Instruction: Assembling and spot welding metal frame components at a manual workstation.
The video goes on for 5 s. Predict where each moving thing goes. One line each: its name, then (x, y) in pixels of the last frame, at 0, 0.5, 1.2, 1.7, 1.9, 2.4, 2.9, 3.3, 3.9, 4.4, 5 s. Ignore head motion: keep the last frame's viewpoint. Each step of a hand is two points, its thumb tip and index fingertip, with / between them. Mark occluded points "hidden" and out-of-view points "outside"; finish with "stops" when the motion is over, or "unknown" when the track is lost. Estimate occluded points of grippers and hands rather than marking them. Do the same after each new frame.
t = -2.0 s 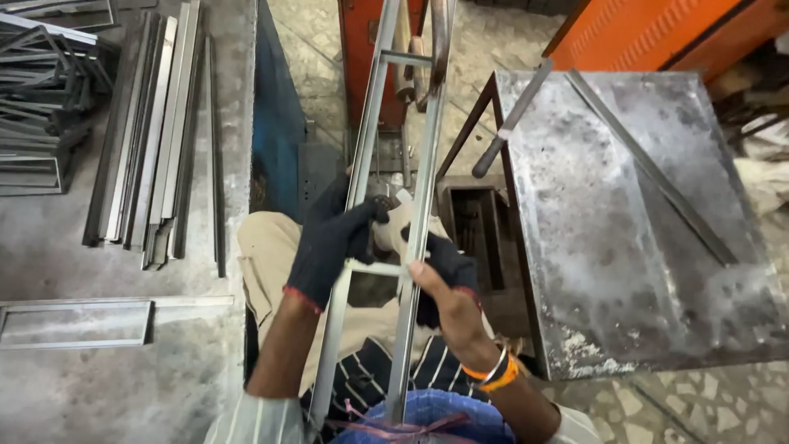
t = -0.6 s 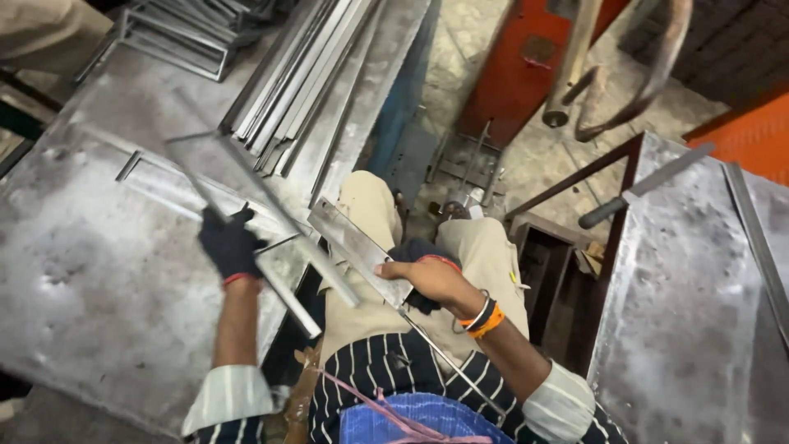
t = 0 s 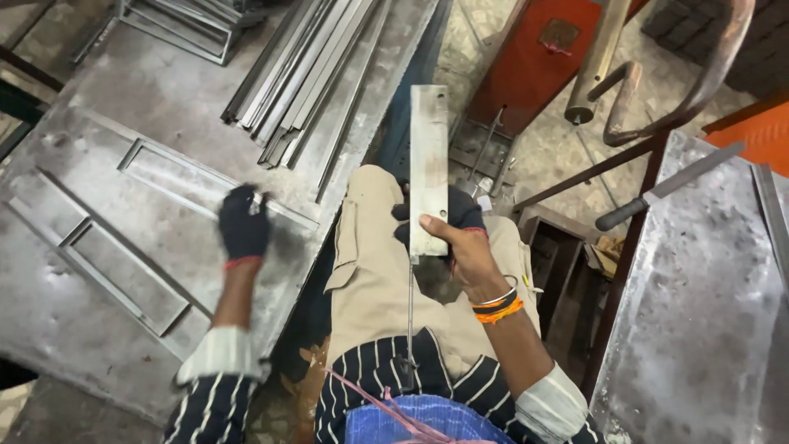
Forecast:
flat metal jig plate with rod: (429, 170) (465, 209) (459, 214) (464, 219) (469, 219) (480, 212) (546, 145) (547, 155) (457, 182) (388, 195) (403, 207)
long metal channel strip: hidden hidden hidden (354, 79) (381, 79) (455, 94) (551, 110) (542, 162) (443, 186) (386, 214) (403, 231)
ladder-shaped metal frame: hidden hidden hidden hidden hidden hidden hidden (187, 200) (187, 200) (187, 200) (170, 205)
left hand: (266, 195)/(257, 189) (330, 162)/(323, 163) (324, 150)/(315, 142) (328, 155)/(319, 155) (360, 152)/(355, 150) (456, 144)/(458, 157) (515, 212)/(517, 198) (509, 255)/(510, 255) (430, 131)/(450, 140) (336, 160)/(348, 172) (217, 209)/(221, 213)
right hand: (422, 217)/(412, 192) (463, 249)/(455, 239) (458, 252)/(449, 238) (462, 254)/(455, 241) (462, 259)/(460, 234) (478, 232)/(469, 236) (529, 192)/(517, 182) (538, 202)/(527, 189) (474, 235)/(456, 239) (431, 236)/(397, 264) (443, 240)/(410, 270)

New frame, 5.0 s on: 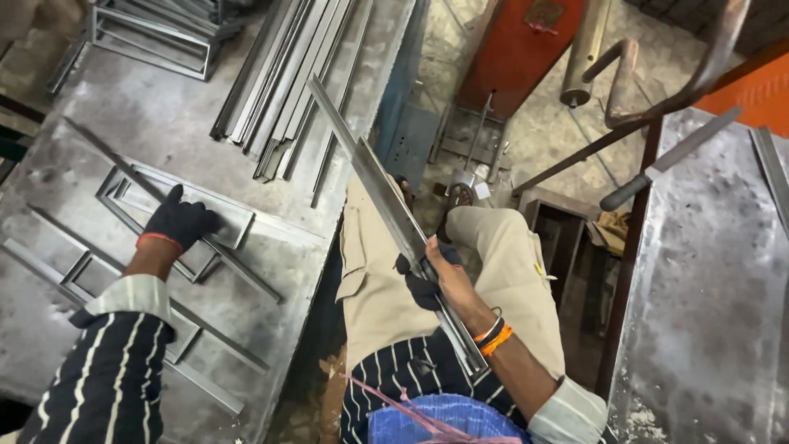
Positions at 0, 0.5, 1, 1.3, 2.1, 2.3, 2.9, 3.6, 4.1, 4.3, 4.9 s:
flat metal jig plate with rod: (392, 207) (418, 192) (445, 172) (472, 163) (650, 189) (651, 167) (613, 220) hidden hidden hidden hidden
long metal channel strip: (394, 231) (413, 216) (436, 194) (460, 188) (611, 231) (614, 203) (608, 224) (648, 135) (653, 93) (651, 102) (612, 207)
ladder-shaped metal frame: (160, 224) (264, 116) (402, 147) (450, 161) (655, 179) (656, 154) (627, 177) (672, 80) (680, 29) (678, 43) (611, 166)
left hand: (210, 223)/(214, 226) (247, 76)/(242, 69) (365, 88)/(366, 65) (406, 97)/(405, 66) (585, 193)/(582, 119) (594, 173)/(592, 95) (576, 199)/(574, 133) (606, 134)/(607, 86) (614, 75)/(619, 52) (618, 88)/(627, 49) (563, 219)/(560, 164)
right hand: (435, 236)/(405, 270) (453, 229)/(416, 259) (467, 233)/(435, 240) (493, 232)/(466, 234) (624, 289)/(586, 296) (618, 259)/(578, 265) (584, 305)/(555, 308) (631, 209)/(605, 196) (656, 144)/(637, 134) (652, 151)/(636, 137) (597, 282)/(574, 273)

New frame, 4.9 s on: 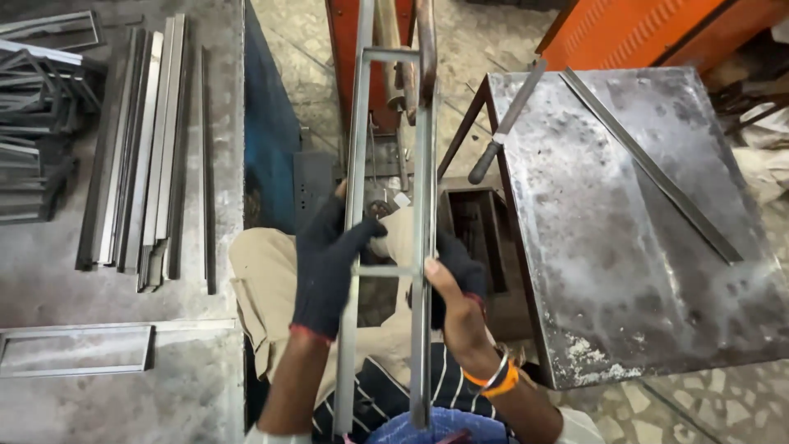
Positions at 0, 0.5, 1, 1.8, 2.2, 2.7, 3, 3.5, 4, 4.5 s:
flat metal jig plate with rod: hidden hidden (348, 195) (216, 348) (222, 259) (309, 260) (309, 254) (311, 253) (305, 190) (335, 137)
long metal channel strip: (424, 191) (424, 229) (345, 221) hidden hidden hidden hidden (218, 178) hidden hidden
ladder-shaped metal frame: (390, 163) (395, 223) (284, 225) outside outside stops
long metal channel strip: hidden hidden hidden hidden hidden hidden (159, 168) (216, 178) (259, 127) (328, 165)
left hand: (371, 221)/(356, 176) (369, 276)/(358, 242) (306, 271)/(277, 233) outside (87, 400)/(82, 407) (201, 264)/(190, 267) (198, 268)/(178, 272) (239, 210)/(247, 210) (293, 220)/(306, 225) (357, 285)/(347, 264)
right hand: (431, 259)/(418, 259) (430, 311)/(416, 281) (352, 266)/(357, 259) (243, 360)/(260, 367) (238, 303)/(229, 284) (319, 285)/(310, 285) (319, 285)/(310, 281) (312, 272)/(309, 270) (319, 241)/(315, 228) (341, 185)/(338, 176)

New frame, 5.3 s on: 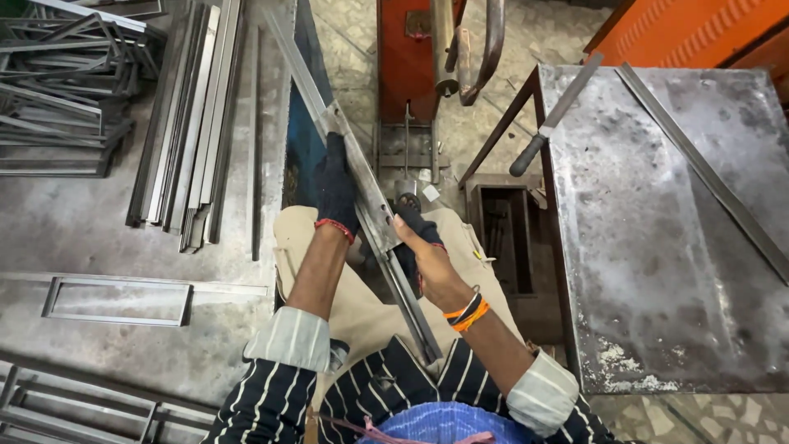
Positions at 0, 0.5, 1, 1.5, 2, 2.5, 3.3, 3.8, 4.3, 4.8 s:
flat metal jig plate with rod: (362, 179) (351, 191) (358, 201) (368, 190) (364, 180) (376, 172) (488, 163) (506, 143) hidden hidden
long metal channel strip: (354, 185) (349, 203) (361, 222) (368, 211) (364, 204) (377, 202) (484, 195) (497, 167) (487, 172) (500, 110)
ladder-shaped metal frame: (117, 301) (117, 301) (122, 307) (201, 163) (318, 171) (338, 176) (449, 156) (465, 127) (455, 139) (469, 67)
left hand: (333, 138)/(357, 150) (300, 163)/(309, 154) (187, 287)/(183, 284) (191, 168)/(190, 163) (268, 98)/(269, 92) (283, 102)/(279, 80) (423, 196)/(400, 130) (439, 160)/(425, 96) (433, 170)/(418, 111) (452, 106)/(449, 90)
right hand: (402, 226)/(392, 214) (403, 235)/(390, 230) (406, 237)/(393, 234) (409, 224)/(396, 235) (403, 238)/(392, 243) (405, 231)/(375, 235) (500, 266)/(487, 264) (504, 219)/(477, 238) (490, 245)/(464, 239) (504, 169)/(481, 163)

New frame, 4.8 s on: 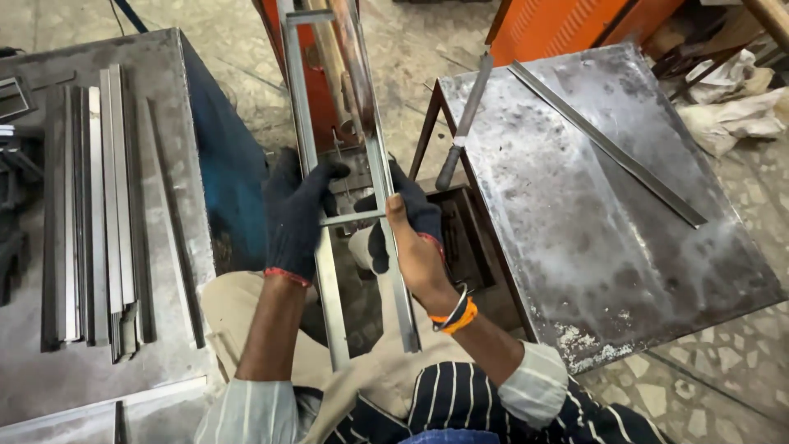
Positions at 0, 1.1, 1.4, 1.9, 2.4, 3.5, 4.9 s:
flat metal jig plate with rod: hidden hidden hidden hidden hidden (214, 384) (310, 163)
long metal channel strip: (381, 154) (370, 115) (369, 150) (368, 260) (356, 274) hidden hidden
ladder-shaped metal frame: (337, 120) (334, 84) (330, 123) (330, 237) (320, 251) outside hidden
flat file with black handle: (465, 121) (465, 121) (465, 121) (465, 121) (465, 121) (465, 121) (422, 134)
left hand: (326, 167)/(321, 149) (323, 129)/(324, 115) (318, 169)/(318, 150) (315, 292)/(304, 249) (300, 312)/(292, 272) outside (315, 114)/(308, 117)
right hand: (402, 210)/(384, 202) (384, 160)/(380, 154) (388, 209)/(379, 185) (371, 348)/(363, 301) (361, 349)/(355, 334) (234, 398)/(243, 396) (454, 222)/(453, 204)

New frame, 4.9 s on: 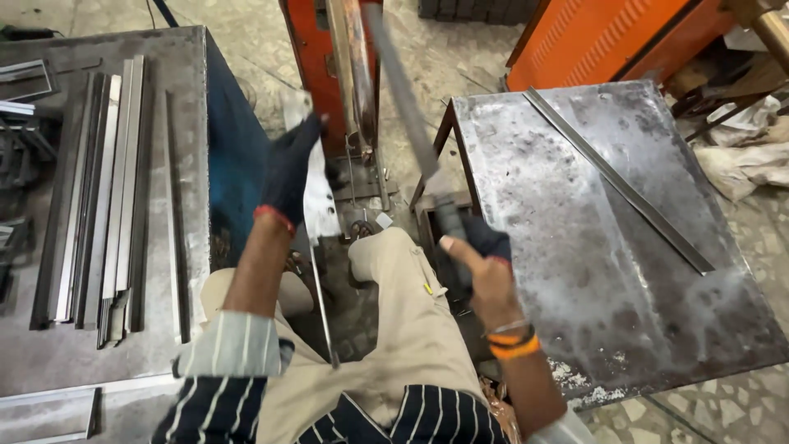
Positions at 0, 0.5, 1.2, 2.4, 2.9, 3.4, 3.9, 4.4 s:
flat metal jig plate with rod: (311, 166) (325, 121) (326, 120) (316, 118) (324, 120) (319, 100) (319, 193) (336, 232)
flat file with black handle: (422, 148) (369, 177) (381, 203) (365, 183) (374, 201) (369, 158) (470, 168) (502, 167)
left hand: (319, 119)/(314, 120) (336, 80)/(344, 88) (347, 100)/(352, 118) (339, 83)/(342, 106) (345, 84)/(342, 100) (341, 66)/(344, 81) (323, 152)/(326, 146) (336, 211)/(313, 190)
right hand: (447, 239)/(449, 220) (385, 262)/(380, 254) (387, 262)/(383, 262) (377, 247)/(372, 254) (379, 243)/(373, 239) (377, 216)/(371, 217) (465, 202)/(465, 203) (502, 209)/(512, 211)

